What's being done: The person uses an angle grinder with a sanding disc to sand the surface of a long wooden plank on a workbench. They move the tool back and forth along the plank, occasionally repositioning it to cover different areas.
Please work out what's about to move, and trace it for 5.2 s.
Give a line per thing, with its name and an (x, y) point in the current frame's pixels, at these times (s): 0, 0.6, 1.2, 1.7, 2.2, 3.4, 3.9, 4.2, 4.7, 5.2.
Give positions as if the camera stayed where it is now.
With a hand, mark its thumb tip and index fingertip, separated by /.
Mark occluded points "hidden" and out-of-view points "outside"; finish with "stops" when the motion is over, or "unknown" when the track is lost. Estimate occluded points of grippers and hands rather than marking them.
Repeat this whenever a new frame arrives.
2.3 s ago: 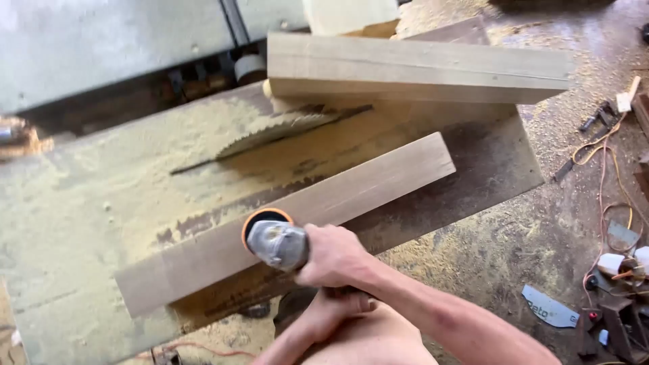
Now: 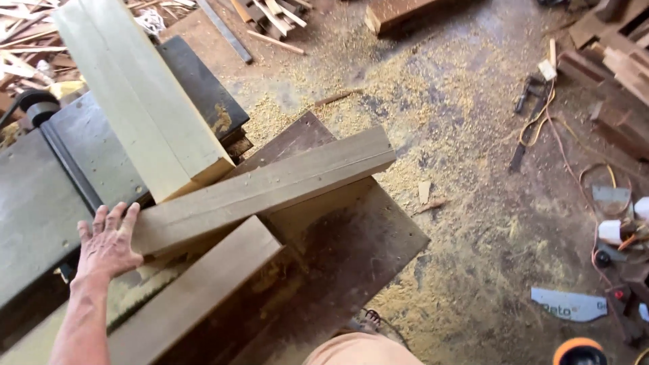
angle grinder with orange sanding disc: hidden hidden (584, 298) (568, 291) outside (354, 308) (299, 354) outside outside (333, 306)
long wooden plank with lengthwise seam: (264, 191) (258, 186) (352, 206) (357, 217) (288, 328) (248, 364) outside outside outside outside
left hand: (139, 263)/(135, 206) (113, 262)/(111, 192) (305, 357)/(261, 302) (329, 327)/(301, 291) outside outside outside outside outside outside/(399, 340)

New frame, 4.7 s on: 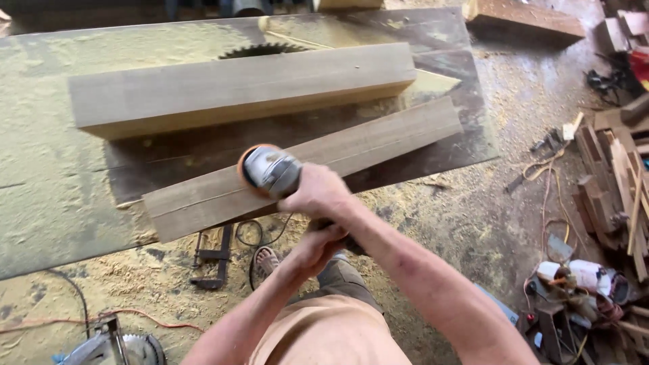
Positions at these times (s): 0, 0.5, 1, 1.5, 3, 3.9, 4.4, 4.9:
angle grinder with orange sanding disc: (280, 176) (456, 127) (477, 137) (359, 175) (473, 137) (414, 156) (268, 193) (267, 201)
left hand: (352, 223)/(353, 213) (494, 183)/(483, 181) (511, 187)/(501, 193) (412, 228)/(418, 216) (513, 185)/(508, 185) (461, 210)/(461, 201) (342, 231)/(349, 210) (340, 238)/(346, 218)
right hand: (280, 205)/(296, 192) (439, 143)/(447, 145) (460, 156)/(472, 157) (349, 203)/(363, 191) (458, 157)/(468, 159) (398, 179)/(416, 176) (251, 232)/(270, 208) (241, 243)/(262, 217)

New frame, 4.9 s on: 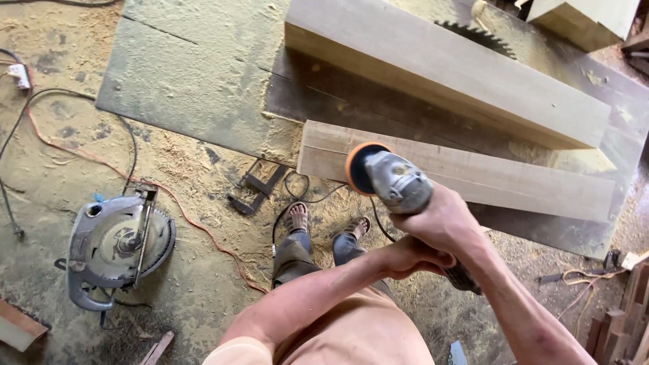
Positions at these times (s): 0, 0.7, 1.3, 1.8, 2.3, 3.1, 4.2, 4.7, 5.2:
angle grinder with orange sanding disc: (405, 189) (460, 185) (397, 149) (396, 158) (472, 178) (527, 197) (360, 164) (441, 178) (541, 201)
left hand: (452, 261)/(458, 243) (482, 265)/(484, 256) (440, 225)/(448, 213) (444, 231)/(449, 219) (504, 255)/(501, 247) (536, 275)/(537, 273) (408, 238)/(417, 229) (471, 258)/(475, 251) (542, 277)/(537, 279)
right hand: (383, 219)/(402, 204) (430, 211)/(443, 209) (373, 187)/(392, 179) (365, 191)/(388, 179) (448, 205)/(466, 204) (504, 221)/(508, 221) (331, 191)/(358, 181) (413, 201)/(435, 199) (510, 220)/(516, 220)

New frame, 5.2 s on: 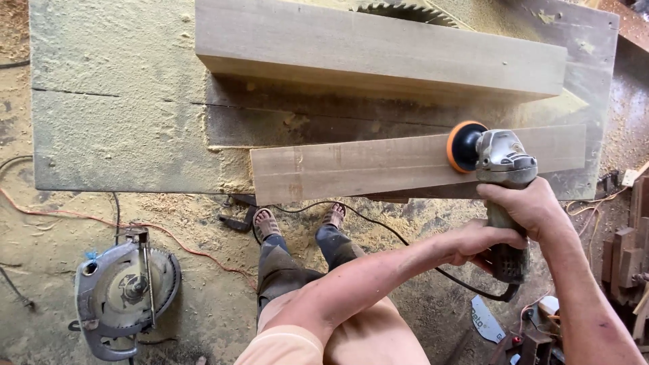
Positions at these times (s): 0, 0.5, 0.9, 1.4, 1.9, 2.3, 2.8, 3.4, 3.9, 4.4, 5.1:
angle grinder with orange sanding disc: (505, 167) (398, 160) (352, 164) (357, 155) (361, 154) (306, 168) (354, 191) (472, 194) (510, 190) (375, 198) (343, 196)
left hand: (519, 243)/(519, 242) (435, 236)/(438, 224) (406, 232)/(413, 219) (402, 230)/(409, 218) (401, 233)/(409, 220) (361, 242)/(372, 227) (400, 271)/(406, 256) (485, 275)/(486, 270) (521, 269)/(519, 267) (411, 282)/(421, 266) (380, 282)/(392, 266)
right hand: (477, 194)/(485, 191) (369, 195)/(386, 189) (328, 202)/(351, 194) (328, 194)/(350, 187) (334, 192)/(355, 185) (281, 210)/(305, 199) (324, 231)/(347, 223) (445, 216)/(453, 215) (483, 213)/(488, 210) (348, 234)/(370, 225) (316, 233)/(340, 226)

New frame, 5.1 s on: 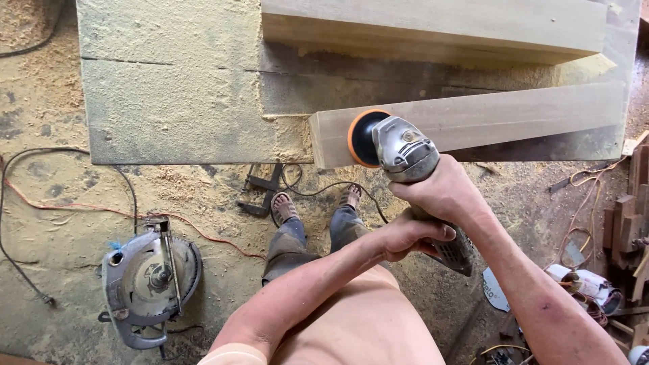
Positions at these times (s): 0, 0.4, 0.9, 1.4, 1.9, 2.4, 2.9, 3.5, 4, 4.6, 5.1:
angle grinder with orange sanding disc: (409, 155) (379, 163) (355, 183) (435, 169) (576, 140) (459, 141) (363, 155) (451, 154) (608, 140) (505, 130) (414, 128)
left hand: (452, 235)/(454, 223) (433, 233)/(436, 219) (422, 244)/(423, 233) (479, 246)/(475, 235) (595, 211)/(584, 214) (508, 212)/(499, 202) (434, 211)/(436, 198) (502, 225)/(495, 216) (627, 207)/(614, 213) (543, 206)/(537, 198) (468, 201)/(470, 189)
right hand: (390, 190)/(408, 184) (362, 199)/(382, 186) (351, 211)/(368, 190) (430, 193)/(446, 183) (548, 164)/(552, 164) (437, 176)/(453, 169) (354, 192)/(368, 174) (445, 180)/(460, 169) (580, 162)/(585, 160) (483, 162)/(493, 156) (397, 167)/(414, 156)

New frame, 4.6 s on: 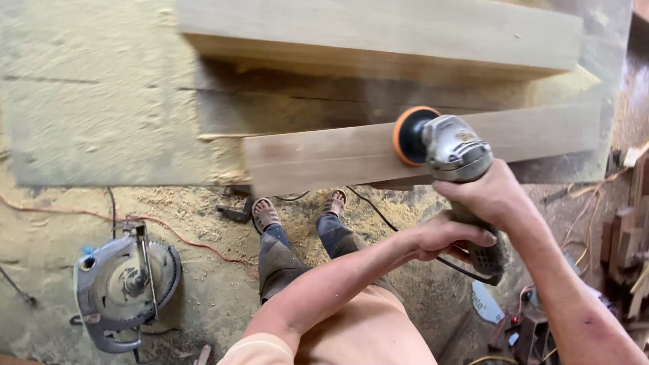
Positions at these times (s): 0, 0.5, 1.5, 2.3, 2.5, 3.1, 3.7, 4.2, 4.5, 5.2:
angle grinder with orange sanding disc: (458, 155) (357, 152) (265, 161) (390, 163) (464, 151) (633, 142) (529, 176) (367, 180) (291, 191) (403, 162)
left hand: (492, 240)/(495, 228) (410, 234)/(421, 217) (352, 221)/(358, 207) (441, 242)/(441, 232) (507, 232)/(500, 224) (646, 215)/(626, 216) (555, 260)/(540, 252) (417, 262)/(424, 246) (361, 258)/(374, 239) (448, 242)/(447, 232)
right hand: (432, 190)/(446, 183) (332, 196)/(355, 183) (243, 207)/(273, 181) (375, 192)/(396, 182) (446, 179)/(460, 175) (607, 162)/(605, 162) (507, 198)/(521, 200) (341, 222)/(365, 210) (272, 238)/(298, 215) (380, 202)/(398, 193)

